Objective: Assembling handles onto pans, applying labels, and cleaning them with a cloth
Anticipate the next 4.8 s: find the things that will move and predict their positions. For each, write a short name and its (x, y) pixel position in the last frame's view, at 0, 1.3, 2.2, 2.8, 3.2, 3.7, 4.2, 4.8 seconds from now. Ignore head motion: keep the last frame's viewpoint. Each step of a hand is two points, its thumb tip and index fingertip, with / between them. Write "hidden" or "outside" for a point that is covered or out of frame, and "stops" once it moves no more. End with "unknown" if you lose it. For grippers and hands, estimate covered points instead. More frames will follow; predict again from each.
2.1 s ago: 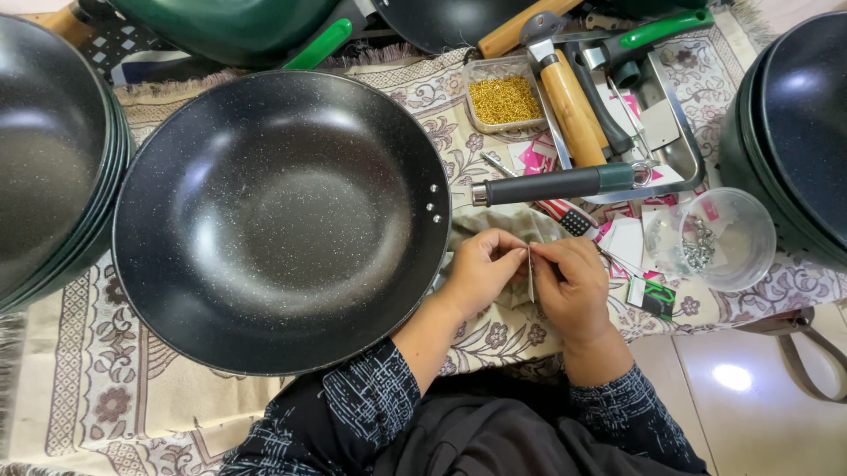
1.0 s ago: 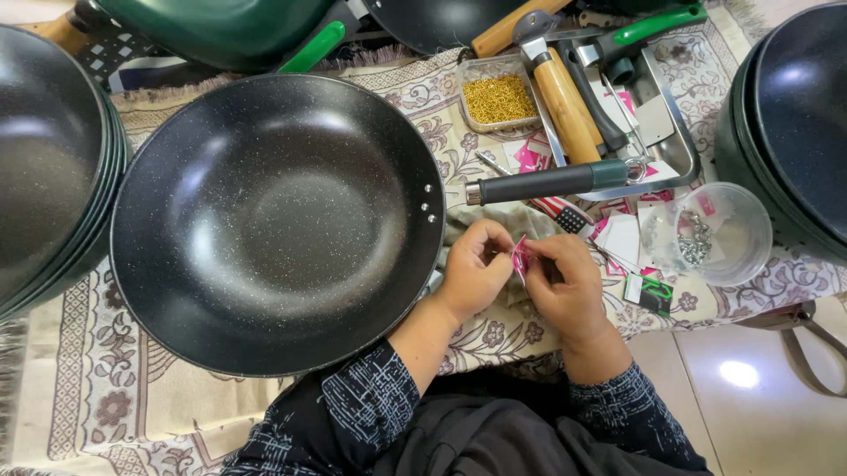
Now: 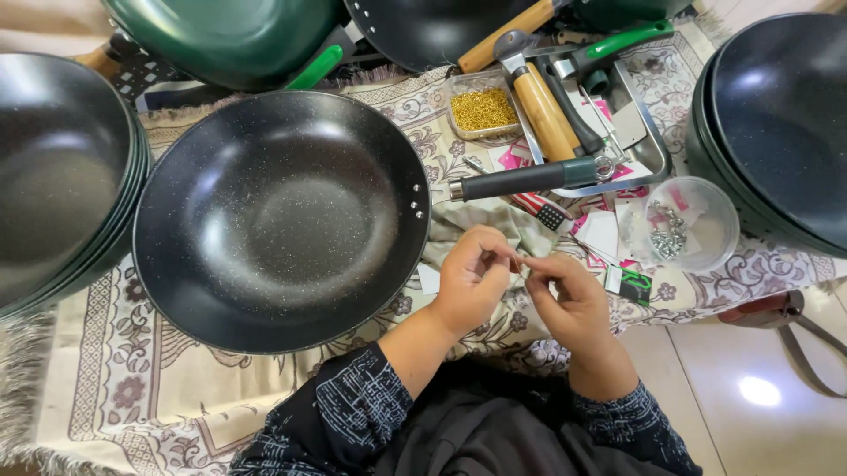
pink and white paper tag with gold fastener: (521, 262) (483, 284) (477, 286) (513, 285) (547, 313) (572, 275) (575, 298) (573, 267)
left hand: (504, 256)/(514, 258) (476, 248)/(470, 243) (477, 253)/(469, 245) (492, 263)/(495, 262) (519, 290)/(530, 287) (542, 276)/(556, 271) (564, 257)/(581, 246) (568, 250)/(574, 247)
right hand: (526, 280)/(525, 261) (498, 274)/(500, 262) (483, 297)/(486, 291) (546, 292)/(545, 291) (582, 301)/(586, 309) (587, 293)/(593, 290) (584, 255)/(589, 250) (562, 248)/(562, 245)

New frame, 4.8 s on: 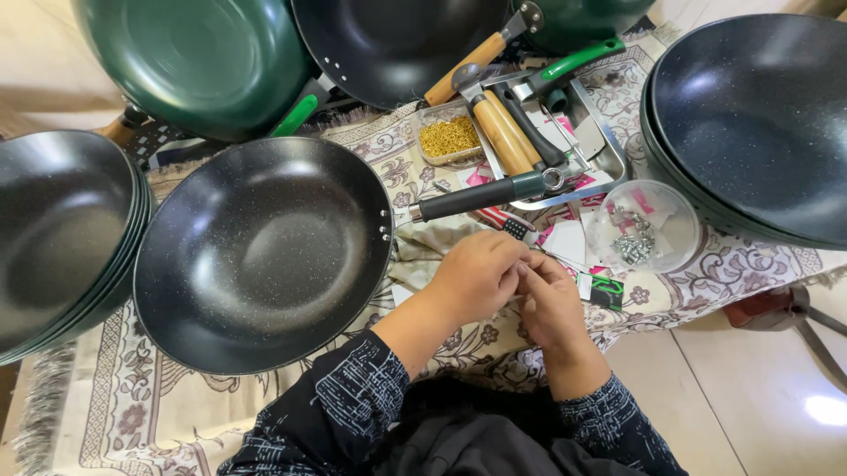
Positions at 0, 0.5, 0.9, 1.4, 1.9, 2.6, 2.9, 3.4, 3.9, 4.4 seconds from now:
pink and white paper tag with gold fastener: (524, 280) (535, 297) (546, 314) (548, 310) (561, 319) (561, 331) (562, 302) (562, 328) (553, 338) (555, 344)
left hand: (518, 264)/(522, 261) (516, 209)/(529, 171) (522, 241)/(557, 225) (548, 270)/(563, 253) (562, 263)/(562, 259) (560, 269)/(560, 264) (555, 262)/(557, 256) (561, 263)/(565, 259) (566, 271)/(568, 271) (563, 273)/(560, 273)
right hand: (514, 263)/(515, 260) (542, 242)/(541, 241) (564, 259)/(563, 256) (564, 254)/(563, 255) (564, 269)/(559, 266) (559, 274)/(561, 269) (559, 264)/(564, 261) (559, 275)/(559, 272) (561, 284)/(560, 275) (561, 290)/(555, 271)

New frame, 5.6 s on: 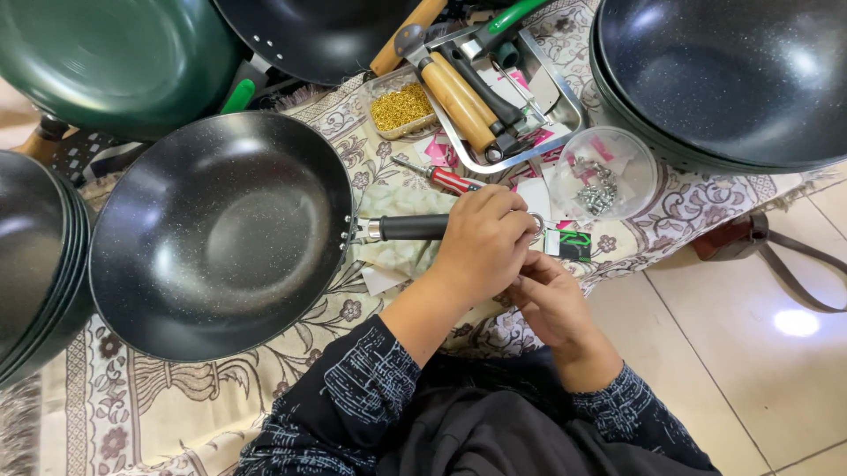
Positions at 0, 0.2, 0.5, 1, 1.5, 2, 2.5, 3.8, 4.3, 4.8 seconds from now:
pink and white paper tag with gold fastener: (507, 295) (511, 291) (516, 290) (522, 290) (531, 285) (541, 279) (543, 283) (539, 255) (554, 265) (543, 267)
left hand: (531, 231)/(528, 230) (531, 231)/(528, 230) (532, 230)/(528, 229) (531, 231)/(527, 230) (532, 230)/(526, 232) (530, 227)/(527, 230) (530, 228)/(527, 233) (534, 236)/(533, 232) (548, 237)/(542, 239) (547, 240)/(545, 240)
right hand: (510, 278)/(511, 263) (512, 273)/(514, 266) (521, 268)/(527, 266) (535, 278)/(530, 258) (534, 252)/(530, 250) (559, 270)/(539, 260) (521, 276)/(528, 268) (542, 261)/(546, 261) (559, 248)/(572, 240) (555, 247)/(569, 234)

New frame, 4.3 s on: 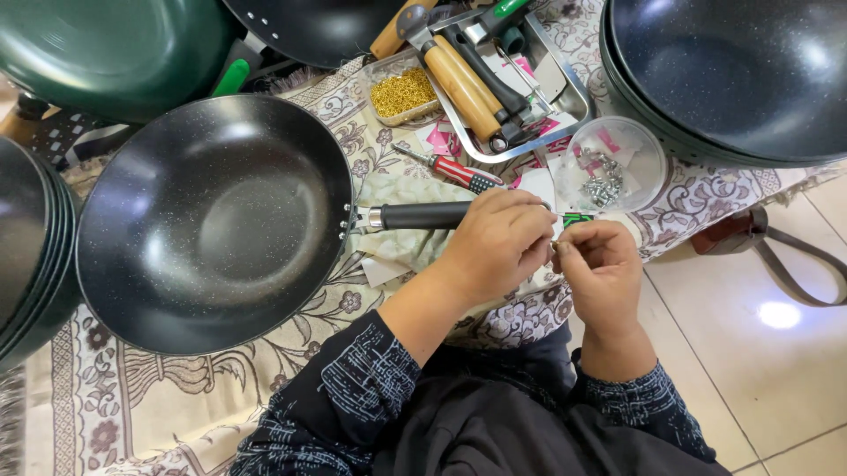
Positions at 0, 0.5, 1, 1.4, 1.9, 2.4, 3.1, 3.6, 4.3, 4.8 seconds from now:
pink and white paper tag with gold fastener: (555, 260) (543, 262) (534, 270) (539, 260) (546, 246) (531, 259) (540, 250) (546, 260) hidden hidden
right hand: (560, 242)/(573, 235) (555, 242)/(570, 228) (549, 245)/(572, 227) (535, 239)/(548, 230) (555, 234)/(561, 229) (562, 231)/(547, 218) (567, 249)/(559, 224) (553, 246)/(555, 240) (551, 230)/(572, 222) (544, 231)/(555, 224)

